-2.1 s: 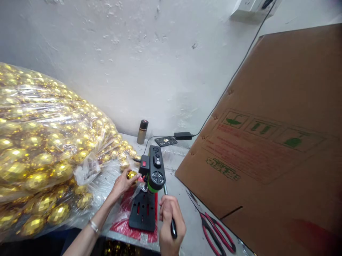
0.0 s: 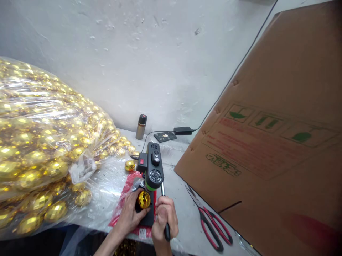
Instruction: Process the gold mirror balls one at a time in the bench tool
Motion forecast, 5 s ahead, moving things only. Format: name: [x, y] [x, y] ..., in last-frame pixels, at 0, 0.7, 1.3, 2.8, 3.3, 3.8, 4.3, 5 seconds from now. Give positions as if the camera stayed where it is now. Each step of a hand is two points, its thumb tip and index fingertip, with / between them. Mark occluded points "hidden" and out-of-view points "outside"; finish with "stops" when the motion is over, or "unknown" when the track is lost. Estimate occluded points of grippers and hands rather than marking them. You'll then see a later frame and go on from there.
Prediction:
gold mirror ball: [130, 166] [130, 166] [130, 166] [131, 170] [139, 197] [144, 199] stops
black-handled drill press lever: [166, 221] [166, 221] [165, 219] [168, 218] [174, 210] [171, 214] [166, 223] [165, 224]
left hand: [147, 207]/[143, 191] [147, 207]/[143, 191] [147, 205]/[144, 191] [136, 166]/[132, 164] [142, 200]/[138, 186] [148, 203]/[144, 190] [148, 206]/[145, 192] [149, 206]/[146, 192]
right hand: [162, 207]/[153, 216] [162, 207]/[154, 214] [163, 206]/[155, 214] [164, 202]/[156, 212] [167, 191]/[160, 203] [166, 196]/[158, 206] [161, 208]/[153, 215] [160, 209]/[152, 215]

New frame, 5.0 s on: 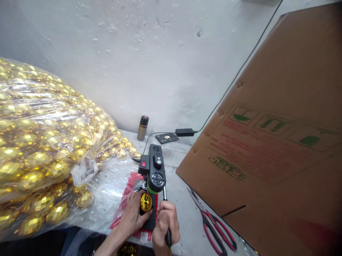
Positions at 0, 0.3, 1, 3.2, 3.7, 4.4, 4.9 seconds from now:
gold mirror ball: hidden hidden hidden hidden hidden [142, 235] [137, 224]
gold mirror ball: hidden hidden hidden [125, 161] [116, 168] stops
black-handled drill press lever: [167, 228] [167, 227] [174, 222] [172, 206] stops
left hand: [150, 209]/[147, 194] [150, 209]/[147, 193] [147, 211]/[145, 194] [127, 165]/[126, 159] [113, 171]/[118, 170] [135, 232]/[141, 219] [139, 234]/[136, 212]
right hand: [162, 212]/[154, 219] [163, 212]/[154, 218] [168, 205]/[159, 214] unknown

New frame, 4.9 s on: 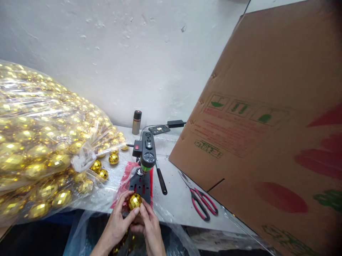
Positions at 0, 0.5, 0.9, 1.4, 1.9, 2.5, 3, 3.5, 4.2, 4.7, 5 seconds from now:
gold mirror ball: [135, 202] [138, 192] [133, 183] [141, 185] [141, 186] [143, 187] [144, 187] [139, 193] hidden hidden hidden
gold mirror ball: [114, 159] [114, 159] [114, 159] [114, 159] [114, 159] [114, 159] [114, 159] [114, 159] [121, 161] [135, 180] [139, 186]
black-handled drill press lever: [161, 181] [161, 181] [161, 181] [161, 181] [159, 194] [160, 196] [158, 191] [167, 181] [164, 187] stops
left hand: [137, 207]/[134, 193] [136, 188]/[137, 186] [135, 184]/[131, 177] [142, 190]/[140, 178] [143, 192]/[141, 179] [144, 192]/[142, 179] [146, 194]/[144, 179] [142, 208]/[137, 185] [125, 163]/[123, 157] [139, 181]/[136, 174] [141, 192]/[140, 180]
right hand: [141, 204]/[136, 197] [145, 199]/[142, 191] [151, 201]/[144, 200] [165, 202]/[165, 191] [156, 189]/[151, 196] [158, 192]/[152, 199] [158, 193]/[150, 200] [160, 170]/[157, 185] [158, 177]/[153, 187] [159, 172]/[156, 185] [159, 174]/[155, 186]

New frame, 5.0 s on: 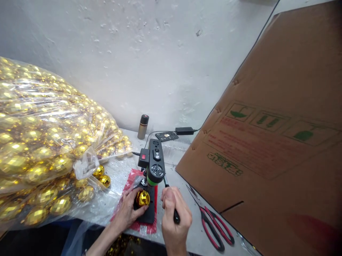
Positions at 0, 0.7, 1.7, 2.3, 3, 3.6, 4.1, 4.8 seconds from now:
gold mirror ball: [143, 198] [143, 195] [144, 196] [144, 198] [142, 193] [141, 191] [145, 197] [145, 196]
left hand: [144, 204]/[143, 190] [145, 203]/[147, 191] [146, 202]/[147, 188] [146, 206]/[145, 189] [145, 199]/[144, 185] [144, 196]/[144, 187] [146, 204]/[145, 188] [147, 204]/[147, 189]

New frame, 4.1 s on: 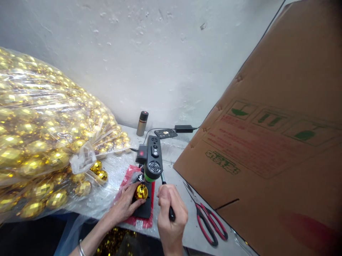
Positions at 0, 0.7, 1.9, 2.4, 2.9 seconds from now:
black-handled drill press lever: [169, 205] [170, 206] [163, 215] [163, 214] [164, 212]
right hand: [164, 190]/[158, 204] [163, 191]/[157, 204] [160, 208]/[152, 215] [159, 209]/[151, 215] [161, 202]/[153, 213]

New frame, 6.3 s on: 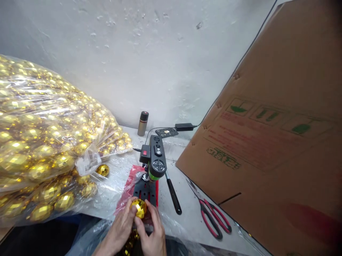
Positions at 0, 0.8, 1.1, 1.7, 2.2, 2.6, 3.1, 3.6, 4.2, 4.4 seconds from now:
gold mirror ball: [139, 208] [142, 189] [144, 193] [146, 192] [147, 191] [147, 191] [147, 191] [146, 191] [143, 203] [134, 221]
black-handled drill press lever: [174, 196] [174, 196] [174, 196] [174, 196] [169, 208] [169, 210] [169, 210] [168, 208] [177, 197] [172, 203]
left hand: [134, 202]/[139, 196] [143, 193]/[140, 183] [143, 199]/[141, 186] [146, 198]/[144, 184] [147, 200]/[146, 186] [147, 200]/[146, 186] [147, 199]/[146, 186] [148, 198]/[147, 186] [148, 218]/[145, 194] [124, 189]/[120, 175]
right hand: [138, 217]/[144, 201] [159, 216]/[152, 214] [162, 225]/[152, 222] [166, 204]/[174, 187] [166, 196]/[158, 203] [166, 198]/[159, 206] [165, 198]/[158, 205] [165, 199]/[157, 204] [170, 181]/[164, 195] [166, 188]/[159, 197]

